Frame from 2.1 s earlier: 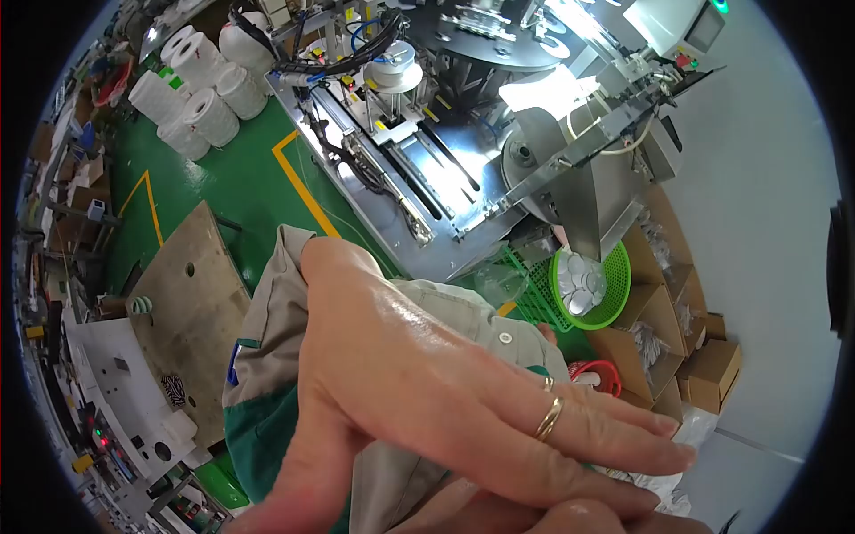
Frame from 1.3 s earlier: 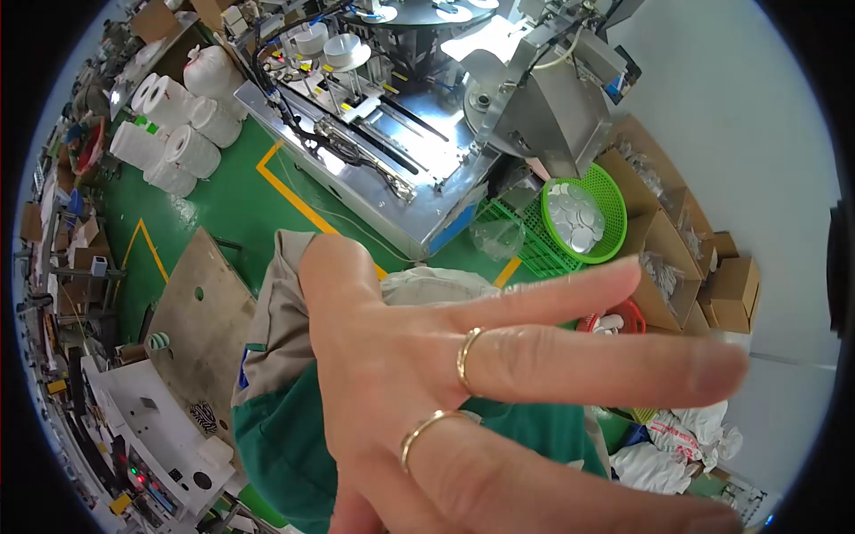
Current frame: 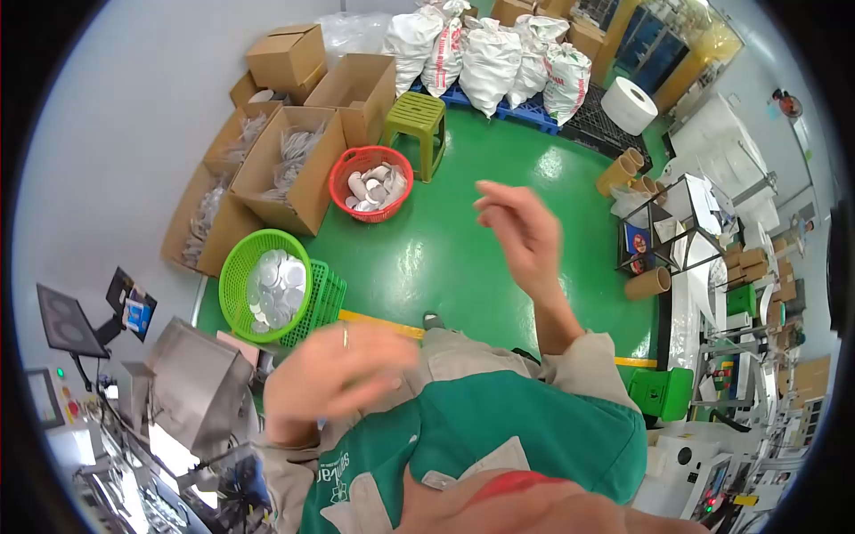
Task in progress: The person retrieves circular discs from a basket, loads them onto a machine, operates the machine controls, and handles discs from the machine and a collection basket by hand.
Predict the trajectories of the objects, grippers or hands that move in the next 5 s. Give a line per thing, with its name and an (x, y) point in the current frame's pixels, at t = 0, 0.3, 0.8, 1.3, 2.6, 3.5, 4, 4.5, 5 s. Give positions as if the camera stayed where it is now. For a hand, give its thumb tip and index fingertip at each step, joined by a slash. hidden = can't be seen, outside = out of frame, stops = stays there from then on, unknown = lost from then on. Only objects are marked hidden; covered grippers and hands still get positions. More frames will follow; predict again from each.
olive green plastic stool: (415, 129) (415, 129) (415, 129) (423, 119) (488, 266) (457, 326) (450, 321) stops
left hand: (388, 382)/(406, 359) (372, 270)/(370, 257) (426, 136)/(423, 137) (401, 119)/(413, 126) (494, 262)/(496, 249) (413, 332)/(415, 331) (385, 269)/(382, 272) (389, 197)/(381, 196) (350, 196)/(342, 201)
right hand: (493, 218)/(486, 201) (687, 198)/(708, 194) (544, 34)/(547, 22) (509, 215)/(514, 220) (292, 317)/(289, 319) (292, 319)/(290, 318) (282, 341)/(283, 340) (370, 298)/(366, 300) (439, 210)/(439, 213)

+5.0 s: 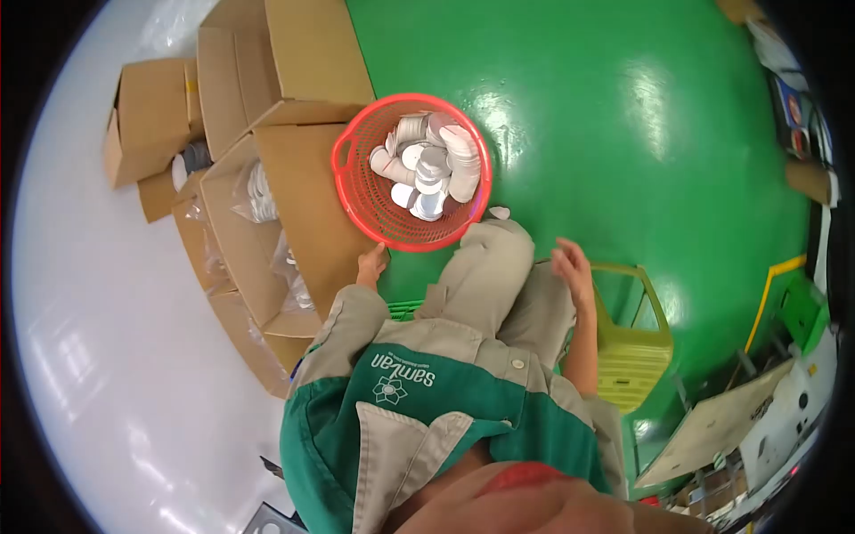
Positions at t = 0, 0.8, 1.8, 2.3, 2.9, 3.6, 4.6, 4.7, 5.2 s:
large stack of silver-white discs: hidden (437, 194) (453, 204) (571, 241) (583, 524) outside outside outside outside
left hand: (383, 242)/(377, 248) (437, 195)/(422, 206) (448, 207)/(447, 185) (478, 115)/(482, 109) (611, 521)/(663, 480) outside outside outside outside
right hand: (558, 253)/(557, 243) (511, 198)/(510, 193) (458, 217)/(482, 178) (587, 253)/(581, 231) outside/(599, 510) outside outside outside outside

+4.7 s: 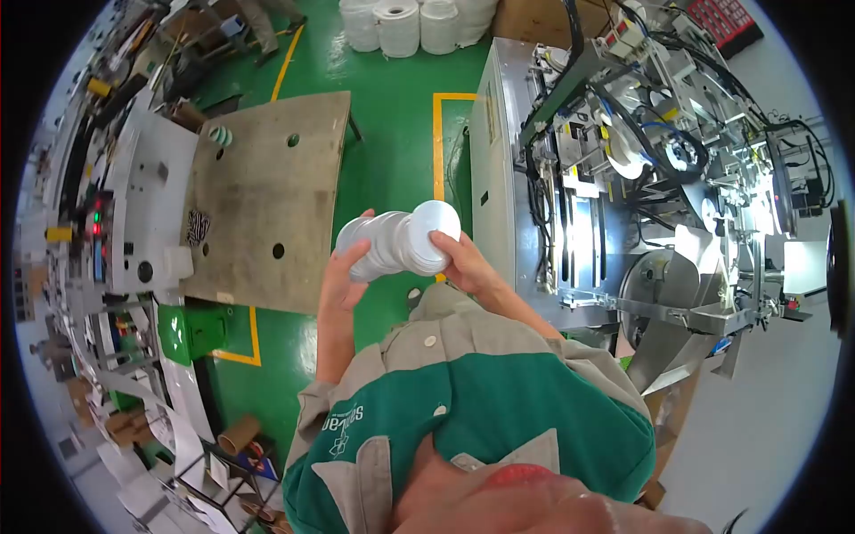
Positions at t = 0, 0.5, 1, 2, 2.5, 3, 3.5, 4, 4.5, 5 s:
large stack of silver-white discs: (398, 242) (430, 46) (513, 11) (542, 23) (548, 41) (547, 41) (544, 41) (541, 35) (539, 47) (539, 71)
small stack of silver-white discs: hidden hidden hidden hidden (553, 26) (592, 29) (598, 37) (589, 48) (566, 59) (566, 59)
left hand: (367, 241)/(371, 216) (402, 26)/(417, 25) outside outside/(549, 26) outside/(574, 3) outside/(605, 9) (582, 3)/(610, 21) (573, 16)/(605, 28) (433, 8)/(433, 9) (501, 12)/(501, 16)
right hand: (434, 232)/(421, 221) (469, 48)/(453, 52) (530, 22)/(528, 25) (553, 33)/(553, 32) (558, 48)/(559, 47) (557, 48)/(557, 49) (552, 51)/(553, 49) (551, 44)/(552, 45) (548, 53)/(546, 55) (537, 75)/(540, 82)

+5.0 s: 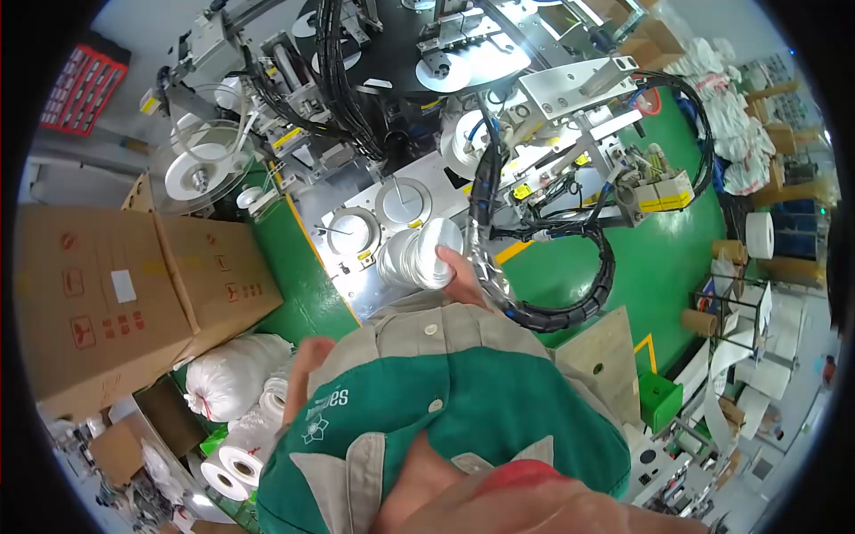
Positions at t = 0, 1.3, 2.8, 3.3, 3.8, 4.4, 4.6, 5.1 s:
large stack of silver-white discs: (419, 256) (434, 285) (435, 298) (445, 299) (453, 286) (468, 295) (467, 297) (476, 281)
small stack of silver-white discs: hidden (420, 269) (436, 267) (446, 261) (424, 234) (394, 153) (397, 155) (402, 178)
left hand: (332, 350)/(334, 346) (426, 304)/(432, 255) (421, 278)/(418, 265) (431, 276)/(432, 253) (412, 282)/(428, 232) (381, 222)/(422, 155) (381, 225)/(425, 157) (410, 222)/(442, 163)
right hand: (440, 256)/(429, 247) (433, 298)/(438, 264) (436, 288)/(439, 277) (444, 281)/(451, 276) (447, 292)/(454, 285) (471, 298)/(470, 291) (471, 299)/(470, 293) (495, 287)/(512, 260)

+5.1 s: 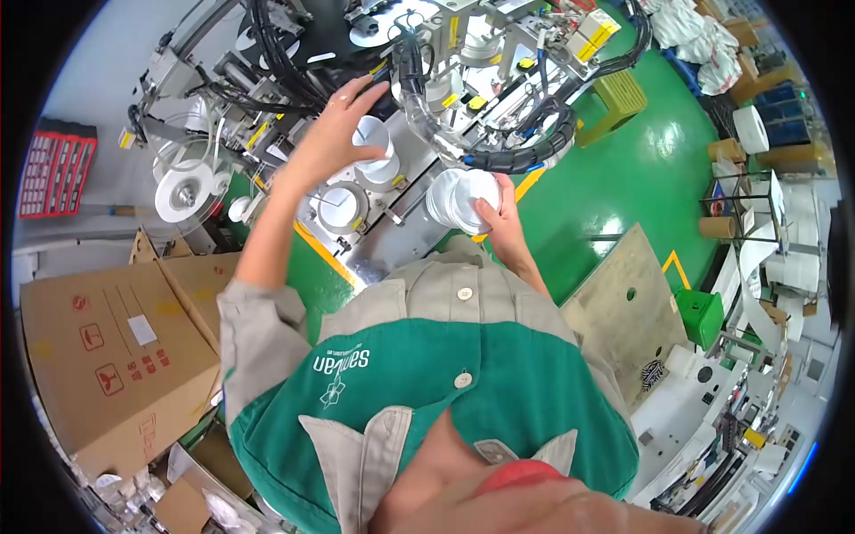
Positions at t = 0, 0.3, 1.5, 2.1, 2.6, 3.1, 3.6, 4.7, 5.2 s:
large stack of silver-white discs: (462, 199) (456, 197) (451, 211) (447, 214) (444, 198) (440, 209) (442, 204) (428, 218) (430, 226)
small stack of silver-white discs: (370, 138) (380, 164) stops
small stack of silver-white discs: hidden hidden hidden hidden hidden hidden hidden (407, 225) (420, 211)
left hand: (376, 154)/(385, 88) (424, 175)/(459, 178) (429, 216)/(430, 223) (411, 190)/(445, 204) (433, 201)/(439, 188) (409, 185)/(421, 190) (415, 197)/(446, 193) (407, 212)/(419, 197) (429, 245)/(428, 198)
right hand: (481, 197)/(492, 171) (466, 196)/(467, 177) (472, 208)/(471, 200) (454, 214)/(460, 200) (476, 196)/(478, 182) (454, 213)/(462, 194) (446, 214)/(463, 182) (426, 246)/(423, 216) (416, 236)/(421, 225)

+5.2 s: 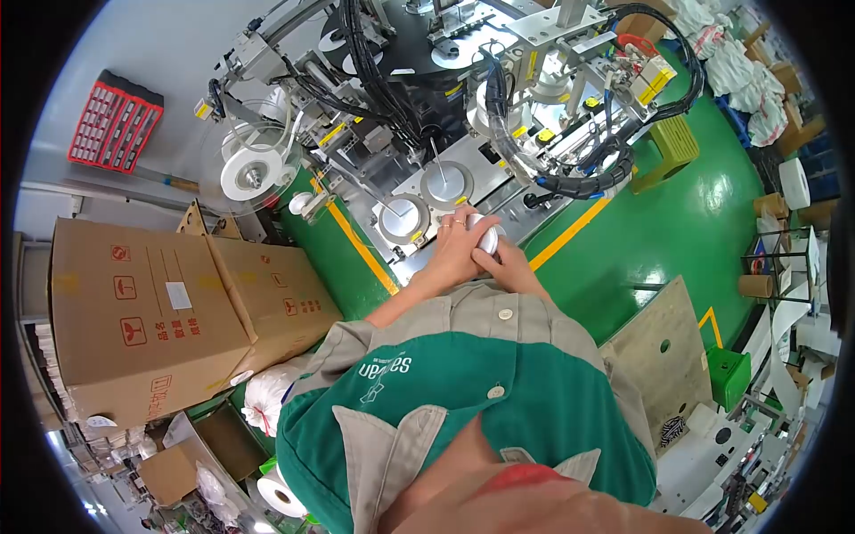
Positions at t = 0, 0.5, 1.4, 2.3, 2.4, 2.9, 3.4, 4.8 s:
large stack of silver-white discs: (489, 246) (494, 272) (493, 245) (489, 233) (489, 227) (492, 235) (491, 242) (505, 230)
small stack of silver-white discs: (481, 231) (486, 246) (347, 190) (385, 201) (398, 212) stops
small stack of silver-white discs: hidden hidden hidden hidden hidden (474, 226) (430, 129) (446, 176)
left hand: (485, 264)/(491, 219) (477, 248)/(469, 232) (358, 219)/(353, 161) (366, 224)/(394, 168) (400, 208)/(403, 149) (476, 246)/(466, 196) (429, 161)/(449, 110) (476, 197)/(513, 214)
right hand: (475, 253)/(480, 244) (494, 251)/(498, 253) (502, 246)/(505, 241) (500, 235)/(503, 212) (501, 224)/(505, 202) (481, 232)/(487, 214) (501, 244)/(520, 239) (526, 234)/(518, 225)

